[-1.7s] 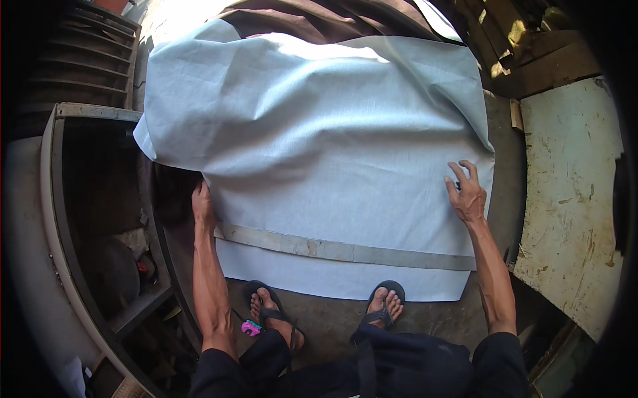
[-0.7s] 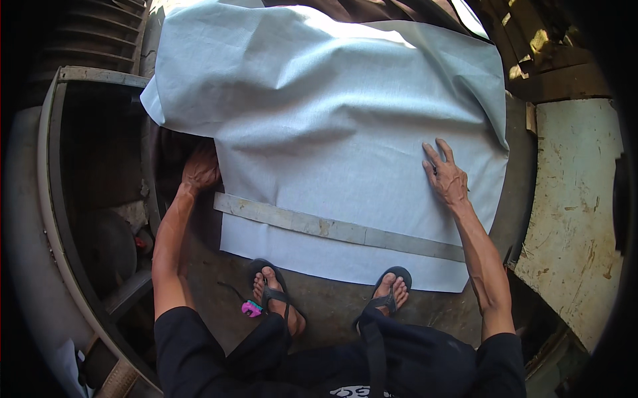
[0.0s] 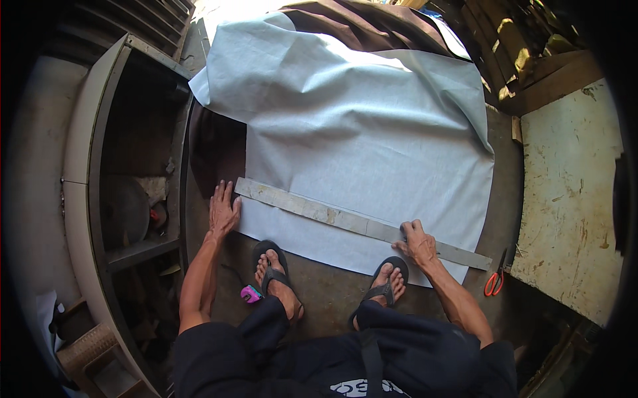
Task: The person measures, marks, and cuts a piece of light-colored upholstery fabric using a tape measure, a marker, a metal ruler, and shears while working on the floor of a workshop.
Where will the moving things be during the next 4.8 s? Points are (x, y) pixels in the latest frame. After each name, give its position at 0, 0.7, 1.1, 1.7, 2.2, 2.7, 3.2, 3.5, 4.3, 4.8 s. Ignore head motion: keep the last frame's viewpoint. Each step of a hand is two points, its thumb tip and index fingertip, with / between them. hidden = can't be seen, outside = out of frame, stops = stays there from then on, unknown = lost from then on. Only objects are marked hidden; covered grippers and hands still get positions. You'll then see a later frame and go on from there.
light upholstery fabric with brown reverse: (354, 144) (368, 151) (359, 146) (350, 161) (348, 156) (349, 161) (356, 134) (336, 135) (361, 155) (363, 157)
long metal ruler: (359, 224) (504, 250) (498, 203) stops
black marker: hidden hidden hidden hidden hidden hidden hidden hidden (470, 198) (467, 229)
left hand: (236, 198)/(229, 180) (246, 180)/(237, 179) (241, 190)/(228, 173) (249, 164)/(246, 149) (244, 152)/(229, 138) (194, 134)/(191, 135) (193, 127)/(182, 129) (130, 81)/(110, 82) (310, 157)/(309, 136) (289, 190)/(288, 169)
right hand: (395, 241)/(407, 232) (490, 267)/(495, 270) (458, 268)/(462, 273) (459, 223)/(464, 211) (484, 157)/(497, 152) (480, 150)/(488, 154) (478, 149)/(486, 151) (478, 151)/(486, 154) (432, 177)/(435, 160) (441, 202)/(449, 184)

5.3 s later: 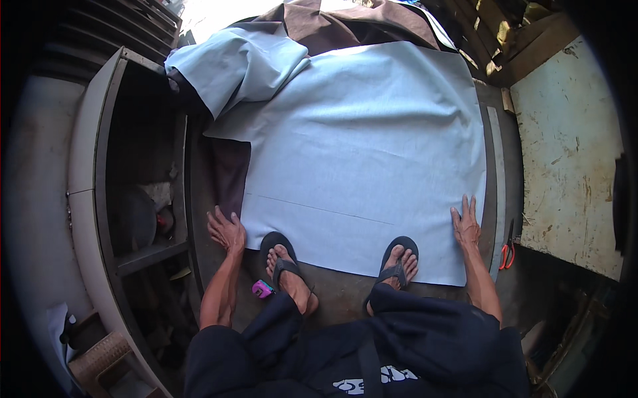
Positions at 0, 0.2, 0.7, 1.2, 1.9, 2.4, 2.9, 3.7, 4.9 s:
light upholstery fabric with brown reverse: (359, 154) (344, 157) (346, 149) (346, 148) (345, 158) (345, 124) stops
pink and teal tape measure: (262, 289) (262, 289) (262, 289) (262, 289) (262, 289) (258, 290) (235, 271) (244, 265) (248, 250)
black marker: hidden hidden hidden hidden hidden hidden hidden (262, 196) (293, 195)
left hand: (226, 217)/(209, 210) (212, 223)/(205, 220) (218, 208)/(223, 204) (224, 218)/(212, 223) (234, 247)/(229, 247) (252, 289)/(240, 269) (244, 279)/(233, 261) (249, 257)/(247, 260) (248, 235)/(250, 241)
right hand: (446, 207)/(458, 191) (446, 205)/(459, 191) (447, 198)/(464, 187) (447, 200)/(464, 188) (448, 198)/(464, 189) (426, 187)/(437, 182) (242, 254)/(245, 241) (259, 201)/(267, 194) (254, 173)/(262, 170)

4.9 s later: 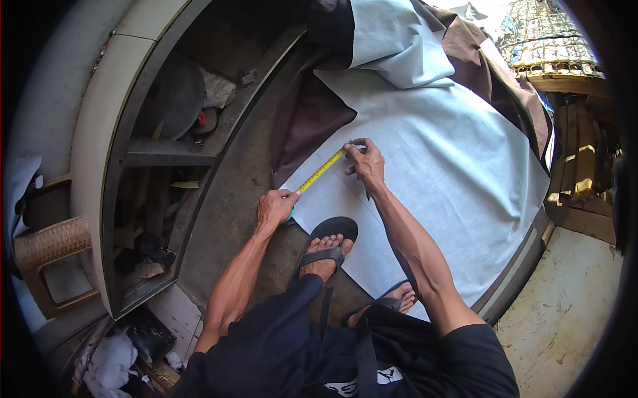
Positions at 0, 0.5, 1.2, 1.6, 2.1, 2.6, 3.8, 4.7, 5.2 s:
pink and teal tape measure: (287, 207) (293, 179) (294, 181) (295, 181) (296, 180) (294, 182) (298, 177) stops
black marker: (366, 189) (366, 159) (365, 120) (368, 118) (384, 139) (372, 113) (388, 114) (385, 115) (380, 113)
left hand: (298, 194)/(291, 198) (306, 167)/(299, 171) (308, 168)/(298, 172) (310, 167)/(299, 172) (309, 165)/(298, 175) (308, 166)/(296, 174) (312, 163)/(301, 172) stops
right hand: (347, 145)/(352, 145) (354, 124)/(360, 105) (358, 119)/(360, 117) (359, 116)/(361, 115) (365, 116)/(367, 114) (388, 91)/(374, 112) (378, 107)/(375, 111) (374, 110)/(372, 112) (371, 110)/(369, 110)

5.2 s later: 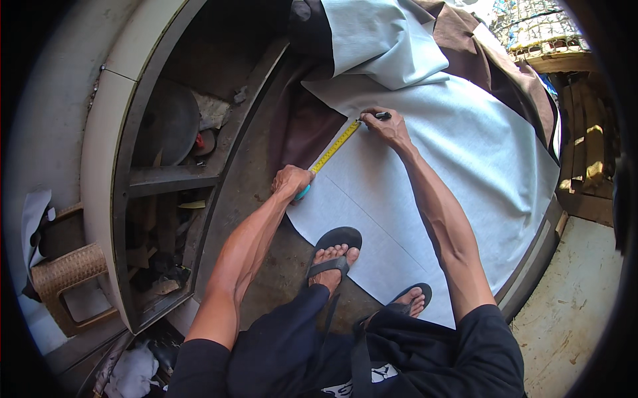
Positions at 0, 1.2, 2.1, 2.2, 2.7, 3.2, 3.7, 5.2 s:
light upholstery fabric with brown reverse: (444, 154) (444, 154) (478, 217) (479, 218) (482, 192) (480, 189) (480, 186) (485, 216)
pink and teal tape measure: (301, 187) (295, 191) (447, 233) (447, 236) (432, 229) (431, 230) (432, 228) (452, 189)
black marker: (376, 116) (396, 132) (485, 301) (489, 298) (508, 253) (516, 239) (531, 224) hidden
left hand: (313, 174)/(303, 184) (308, 176)/(300, 185) (450, 246)/(444, 235) (449, 247)/(444, 237) (440, 236)/(431, 228) (439, 238)/(429, 229) (440, 235)/(429, 227) (461, 193)/(453, 186)
right hand: (365, 115)/(364, 114) (386, 132)/(384, 126) (486, 299)/(491, 300) (491, 295)/(496, 295) (511, 239)/(513, 243) (516, 227)/(518, 229) (523, 213)/(533, 216) (515, 269)/(508, 264)

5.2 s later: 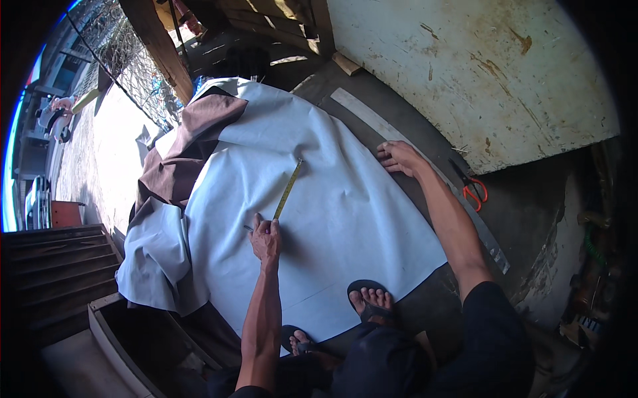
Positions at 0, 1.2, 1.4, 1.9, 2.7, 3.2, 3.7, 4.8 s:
light upholstery fabric with brown reverse: (294, 204) (284, 206) (287, 204) (286, 205) (276, 213) stops
pink and teal tape measure: (271, 230) (249, 234) (247, 233) (246, 233) (249, 233) (323, 203) (340, 202) (358, 184)
black marker: hidden (443, 205) (443, 205) (443, 205) (443, 205) (419, 220) (430, 235) (410, 228)
left hand: (275, 222)/(271, 225) (249, 226)/(248, 231) (250, 226)/(248, 229) (248, 224)/(247, 227) (250, 224)/(247, 225) (329, 204)/(326, 202) (348, 204)/(345, 202) (360, 179)/(357, 179)
right hand: (381, 143)/(376, 149) (356, 135)/(366, 135) (356, 140)/(370, 141) (383, 155)/(385, 150) (409, 187)/(413, 173) (420, 230)/(422, 219) (428, 240)/(432, 229) (403, 229)/(404, 232)

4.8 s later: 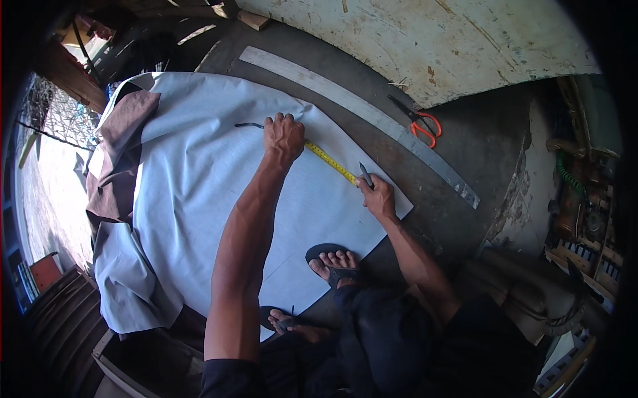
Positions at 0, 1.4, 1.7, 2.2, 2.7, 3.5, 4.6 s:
long metal ruler: (369, 113) (369, 113) (369, 113) (369, 113) (359, 97) (289, 251) (264, 221)
pink and teal tape measure: (297, 140) (288, 129) (288, 129) (290, 129) (256, 284) hidden hidden
black marker: (366, 176) (339, 146) (337, 148) (344, 146) (395, 125) (306, 240) (291, 208)
left hand: (297, 134)/(295, 135) (284, 117)/(284, 121) (283, 119)/(283, 122) (288, 119)/(287, 122) (269, 286)/(256, 272) (247, 300)/(242, 298) (203, 296)/(200, 297)
right hand: (358, 179)/(359, 181) (326, 135)/(321, 144) (326, 142)/(320, 142) (330, 142)/(325, 139) (383, 124)/(390, 114) (306, 241)/(299, 240) (292, 202)/(283, 201)

